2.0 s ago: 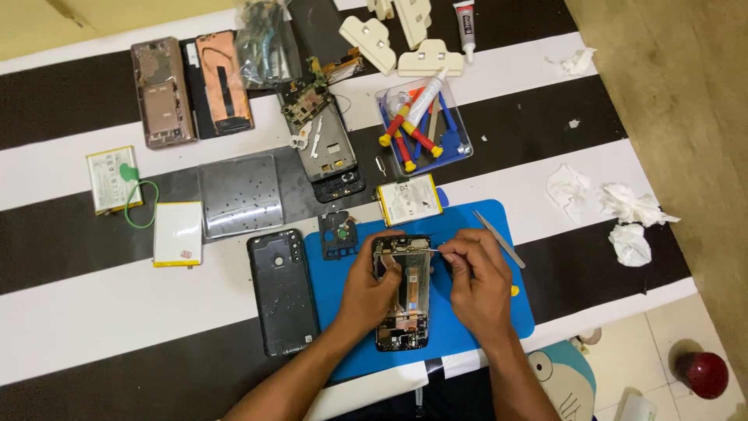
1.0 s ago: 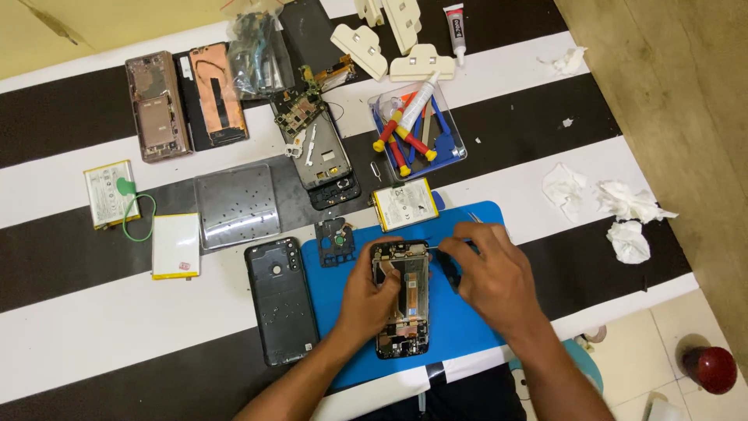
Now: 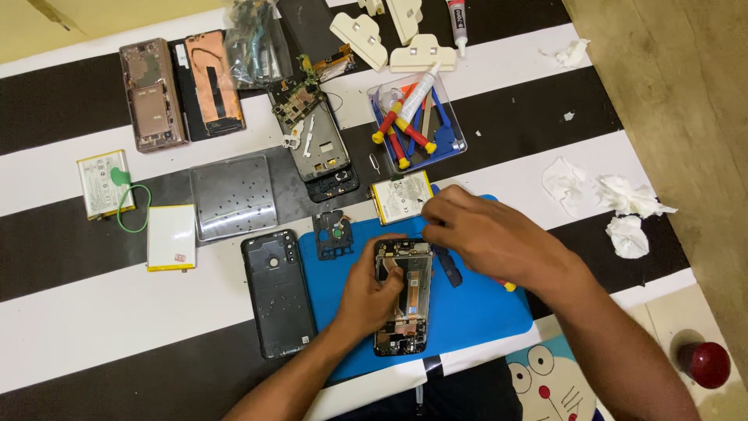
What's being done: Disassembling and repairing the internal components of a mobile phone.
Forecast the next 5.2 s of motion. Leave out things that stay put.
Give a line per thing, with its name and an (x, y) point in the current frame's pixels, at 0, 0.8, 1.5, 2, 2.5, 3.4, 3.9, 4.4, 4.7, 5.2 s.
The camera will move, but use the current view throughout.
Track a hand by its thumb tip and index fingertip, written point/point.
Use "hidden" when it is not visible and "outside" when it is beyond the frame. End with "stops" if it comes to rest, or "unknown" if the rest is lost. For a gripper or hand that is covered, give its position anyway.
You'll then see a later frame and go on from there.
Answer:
opened phone chassis with exposed circuit board: (402, 297) (399, 298) (389, 286) (386, 294) (387, 301) (341, 296) (378, 291) (380, 272) (383, 251) (436, 238)
thin black screwdriver: hidden (453, 212) (473, 267) (480, 266) (462, 274) (435, 269) (427, 269) hidden hidden hidden
left hand: (396, 268)/(405, 236) (392, 270)/(401, 237) (382, 250)/(383, 228) (377, 259)/(381, 233) (382, 265)/(392, 233) (342, 246)/(385, 224) (363, 254)/(378, 237) (360, 246)/(363, 233) (348, 242)/(345, 228) (343, 252)/(383, 226)
right hand: (451, 231)/(427, 237) (473, 225)/(433, 226) (460, 272)/(466, 260) (476, 267)/(474, 258) (452, 273)/(461, 267) (426, 274)/(430, 264) (420, 277)/(424, 267) (418, 282)/(421, 269) (465, 277)/(444, 258) (512, 216)/(496, 216)

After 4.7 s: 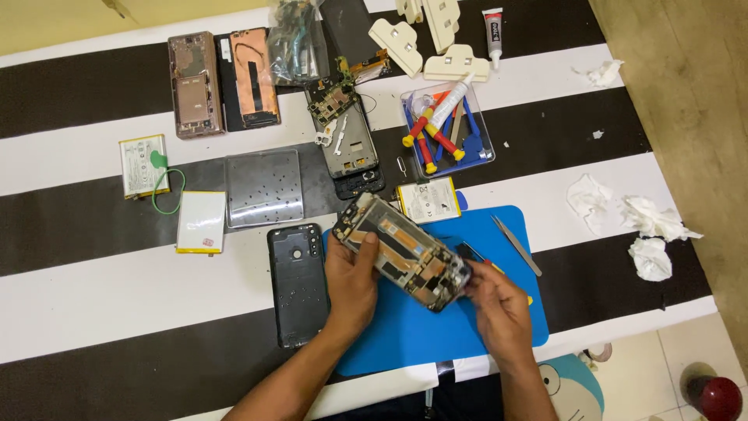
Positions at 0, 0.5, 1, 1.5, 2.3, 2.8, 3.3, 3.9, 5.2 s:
opened phone chassis with exposed circuit board: (403, 251) (458, 242) (439, 253) (403, 233) (404, 236) (407, 240) (397, 278) stops
thin black screwdriver: hidden hidden hidden (480, 245) (462, 271) (458, 275) (456, 306) (456, 309) (445, 279)
left hand: (371, 239)/(368, 226) (367, 248)/(406, 227) (414, 262)/(429, 236) (403, 252)/(395, 215) (407, 257)/(397, 219) (405, 254)/(399, 221) (368, 239)/(416, 222) (369, 235)/(426, 225) (371, 227)/(425, 235)
right hand: (483, 283)/(462, 263) (535, 226)/(519, 225) (466, 192)/(457, 195) (459, 239)/(455, 228) (438, 262)/(438, 249) (433, 267)/(437, 245) (427, 307)/(425, 276) (427, 307)/(427, 275) (457, 257)/(458, 251)

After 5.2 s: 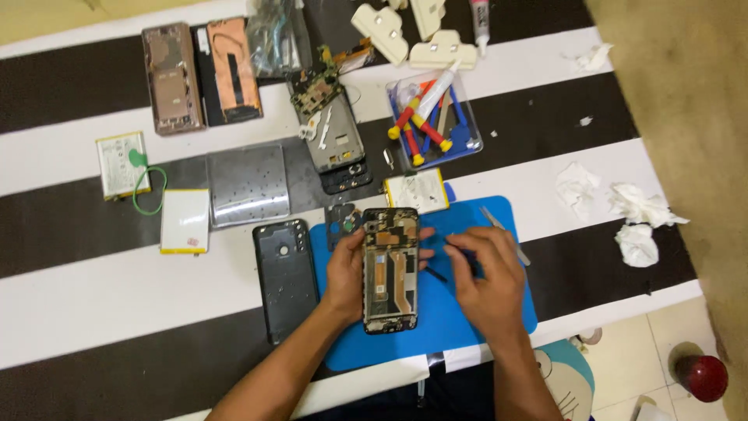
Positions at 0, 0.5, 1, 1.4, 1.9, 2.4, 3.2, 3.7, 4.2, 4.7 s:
opened phone chassis with exposed circuit board: (390, 270) (389, 259) (386, 259) (389, 261) (372, 253) (372, 255) (376, 257) (379, 254) stops
thin black screwdriver: (434, 272) (434, 272) (434, 272) (434, 272) (435, 270) (433, 274) (423, 297) stops
small flat black plastic cover strip: (464, 251) (464, 251) (464, 251) (464, 253) (460, 250) (460, 250) (460, 250) (457, 242) (471, 245) (451, 226)
left hand: (360, 215)/(416, 222) (354, 218)/(407, 206) (349, 215)/(407, 207) (353, 218)/(407, 207) (331, 210)/(387, 201) (336, 213)/(388, 200) (337, 204)/(396, 211) (342, 203)/(399, 209) (344, 204)/(400, 207) (347, 204)/(411, 217)
right hand: (448, 245)/(449, 239) (474, 269)/(477, 258) (469, 268)/(472, 254) (468, 268)/(469, 251) (441, 279)/(445, 267) (441, 292)/(445, 282) (500, 239)/(496, 233) (468, 252)/(458, 229) (451, 247)/(448, 236) (467, 231)/(480, 211)

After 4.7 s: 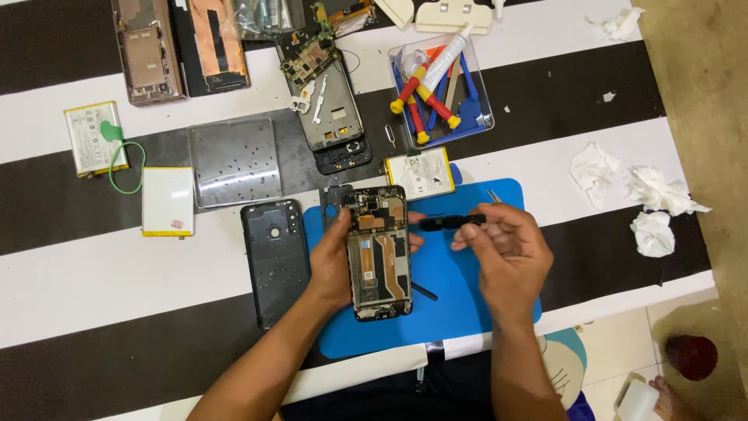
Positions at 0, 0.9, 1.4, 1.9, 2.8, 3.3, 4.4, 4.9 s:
thin black screwdriver: (422, 290) (422, 290) (422, 290) (422, 290) (462, 258) (465, 251) (460, 245) (460, 244)
red and yellow screwdriver: (493, 262) (493, 262) (514, 243) (519, 255) stops
small flat black plastic cover strip: (452, 222) (444, 219) (436, 231) stops
left hand: (339, 198)/(409, 210) (355, 206)/(423, 222) (335, 199)/(396, 203) (348, 210)/(402, 206) (352, 214)/(406, 208) (352, 213)/(407, 208) (386, 241)/(404, 221) (388, 242)/(398, 225)
right hand: (470, 227)/(485, 205) (463, 215)/(465, 203) (522, 237)/(524, 233) (436, 289)/(438, 273) (459, 268)/(469, 259) (463, 257)/(462, 242) (455, 251)/(458, 238) (454, 253)/(459, 238)

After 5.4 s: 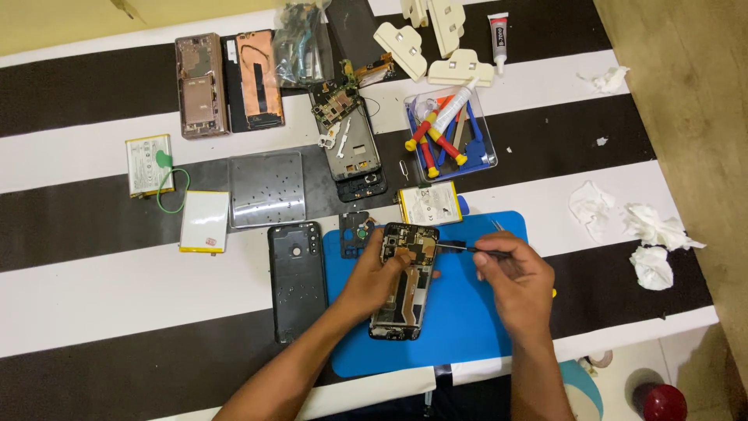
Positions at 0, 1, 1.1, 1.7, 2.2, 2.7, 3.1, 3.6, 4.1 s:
thin black screwdriver: (477, 250) (456, 236) (451, 227) (446, 225) (434, 230) (427, 227) (422, 227) (427, 224) (452, 215)
left hand: (414, 256)/(389, 228) (401, 260)/(411, 243) (404, 258)/(413, 244) (406, 258)/(414, 243) (407, 257)/(417, 238) (407, 258)/(415, 236) (407, 259)/(416, 234) (409, 259)/(416, 243) (409, 261)/(416, 245)
right hand: (478, 255)/(478, 247) (464, 225)/(467, 210) (456, 220)/(464, 203) (448, 223)/(454, 192) (441, 225)/(446, 194) (433, 219)/(434, 184) (431, 215)/(431, 177) (431, 215)/(435, 178) (459, 210)/(470, 176)

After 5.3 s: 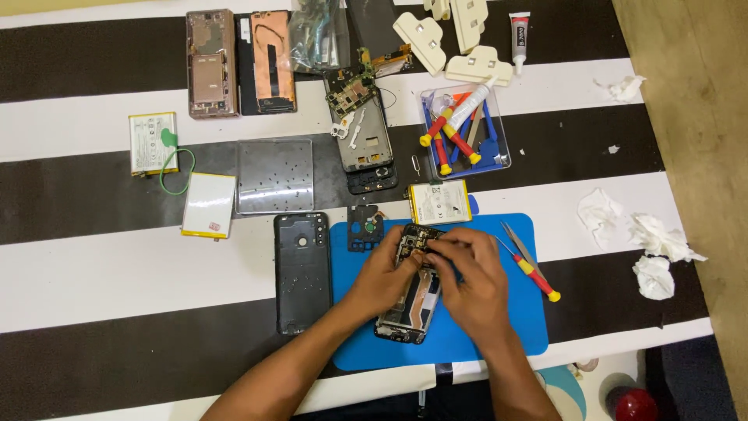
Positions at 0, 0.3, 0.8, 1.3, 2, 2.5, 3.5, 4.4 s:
left hand: (416, 258)/(424, 243) (415, 257)/(423, 244) (413, 260)/(422, 244) (417, 262)/(424, 242) (415, 261)/(426, 244) (414, 256)/(426, 244) (404, 244)/(421, 232) (416, 260)/(420, 248)
right hand: (432, 250)/(428, 243) (428, 252)/(423, 248) (425, 251)/(423, 251) (432, 254)/(433, 254) (429, 254)/(431, 255) (432, 253)/(427, 248) (426, 253)/(424, 250) (465, 276)/(473, 263)

